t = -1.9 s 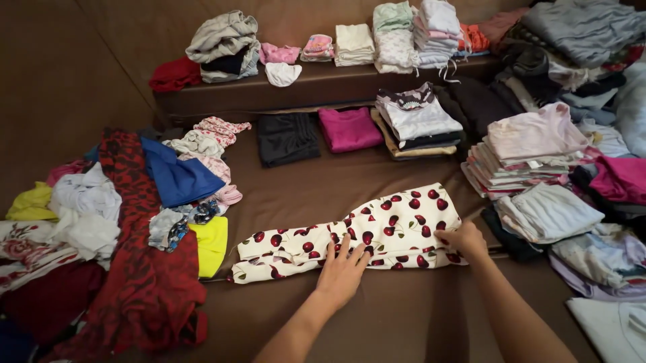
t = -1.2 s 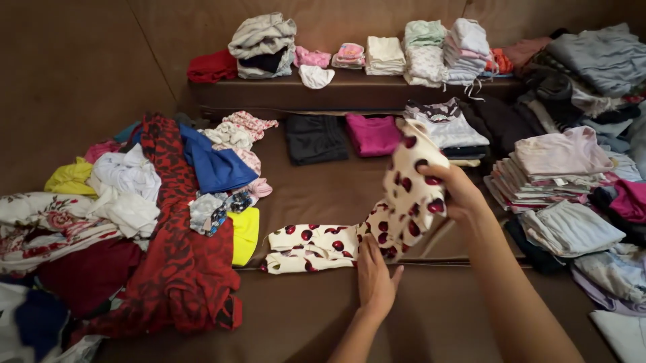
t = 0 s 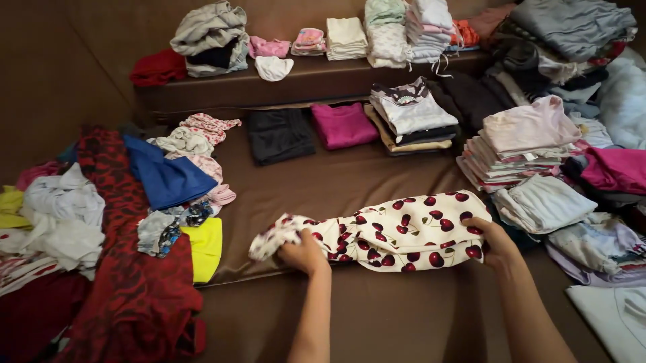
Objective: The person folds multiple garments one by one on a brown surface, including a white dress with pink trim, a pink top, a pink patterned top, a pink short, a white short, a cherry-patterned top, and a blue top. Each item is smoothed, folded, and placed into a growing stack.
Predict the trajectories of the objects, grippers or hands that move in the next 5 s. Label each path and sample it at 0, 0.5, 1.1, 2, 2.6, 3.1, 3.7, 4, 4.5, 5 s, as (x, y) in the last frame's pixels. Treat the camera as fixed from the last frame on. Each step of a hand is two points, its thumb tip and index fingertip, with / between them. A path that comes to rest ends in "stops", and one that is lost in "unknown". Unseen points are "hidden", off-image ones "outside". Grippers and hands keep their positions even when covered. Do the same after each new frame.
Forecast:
white cherry-patterned top: (389, 234) (413, 229) (411, 229) (413, 234) (415, 232) (379, 232) (341, 242) (346, 241) (381, 242) (368, 239)
left hand: (303, 229)/(292, 226) (403, 261)/(398, 229) (397, 249)/(391, 222) (351, 223)/(349, 224) (383, 230)/(383, 208) (292, 222)/(294, 222) (268, 243)/(278, 231) (285, 229)/(293, 218) (411, 245)/(392, 213) (403, 261)/(386, 227)
right hand: (463, 222)/(460, 218) (465, 222)/(461, 217) (463, 217)/(460, 212) (466, 231)/(463, 226) (468, 235)/(465, 228) (456, 216)/(455, 202) (366, 225)/(359, 212) (347, 252)/(343, 227) (384, 258)/(384, 242) (390, 232)/(410, 233)

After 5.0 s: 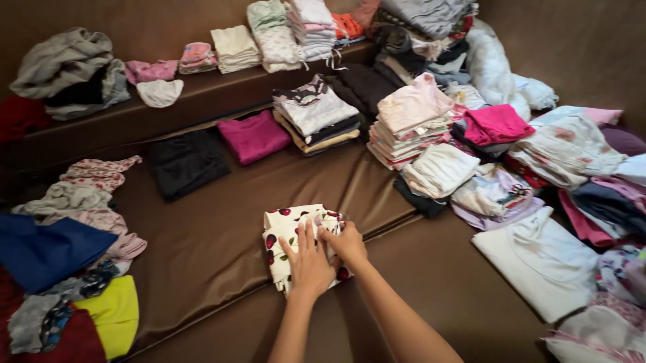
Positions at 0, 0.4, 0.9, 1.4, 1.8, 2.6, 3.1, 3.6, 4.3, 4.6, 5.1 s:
white cherry-patterned top: (301, 247) (373, 245) (468, 230) (572, 242) outside outside outside outside hidden hidden hidden
blue T-shirt: (50, 250) (50, 250) (50, 250) (50, 250) (50, 250) (50, 250) (50, 250) (50, 250) (50, 250) (56, 247) outside
left hand: (341, 257)/(319, 228) (341, 230)/(342, 222) (410, 219)/(417, 217) (484, 215)/(480, 207) outside outside outside (529, 202)/(518, 157) (130, 285)/(125, 282) (84, 302)/(102, 299) outside
right hand: (325, 232)/(345, 226) (373, 217)/(374, 216) (473, 213)/(462, 202) (584, 235)/(576, 214) outside outside outside (538, 166)/(544, 144) (137, 257)/(135, 247) (89, 272)/(70, 255) outside

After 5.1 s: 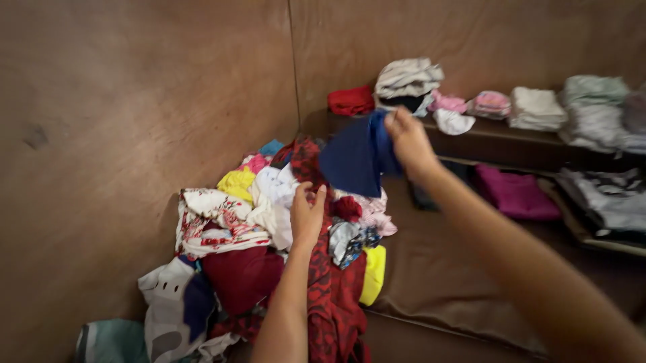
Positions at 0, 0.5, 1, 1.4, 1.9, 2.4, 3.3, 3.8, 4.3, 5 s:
blue T-shirt: (358, 156) (546, 74) outside (600, 215) (573, 236) outside outside outside (624, 289) (545, 322)
left hand: (324, 190)/(311, 185) (468, 102)/(453, 114) outside outside (527, 130)/(521, 125) outside outside (625, 296)/(599, 288) (524, 259)/(513, 263) (645, 230)/(612, 224)
right hand: (385, 118)/(380, 122) outside outside outside outside outside outside outside/(595, 286) outside (611, 217)/(591, 218)

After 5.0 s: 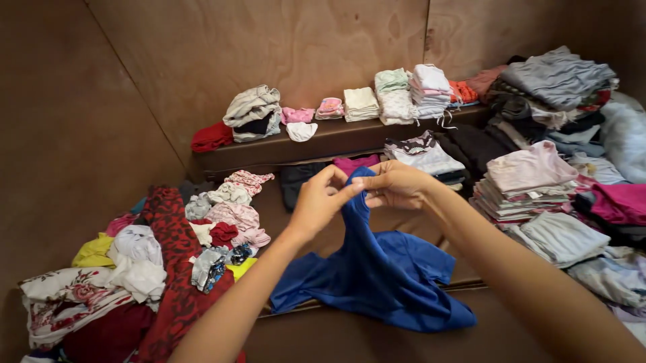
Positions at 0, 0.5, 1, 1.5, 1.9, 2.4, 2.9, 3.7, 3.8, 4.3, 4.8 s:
blue T-shirt: (373, 270) (373, 266) (372, 268) (372, 269) (372, 268) (373, 263) (393, 263) (383, 193) (384, 193) (349, 248) (347, 261)
left hand: (359, 185)/(350, 186) (321, 189)/(324, 189) (320, 188)/(326, 190) (308, 189)/(320, 190) (311, 188)/(325, 192) (334, 204)/(336, 183) (314, 272)/(313, 250) (255, 175)/(253, 163) (236, 164)/(241, 157) (201, 185)/(211, 169) (274, 297)/(278, 270)
right hand: (360, 180)/(353, 184) (340, 182)/(335, 188) (337, 188)/(334, 189) (348, 173)/(350, 173) (348, 172)/(348, 173) (352, 179)/(344, 174) (486, 176)/(473, 166) outside outside (566, 83)/(557, 94) (422, 209)/(417, 197)

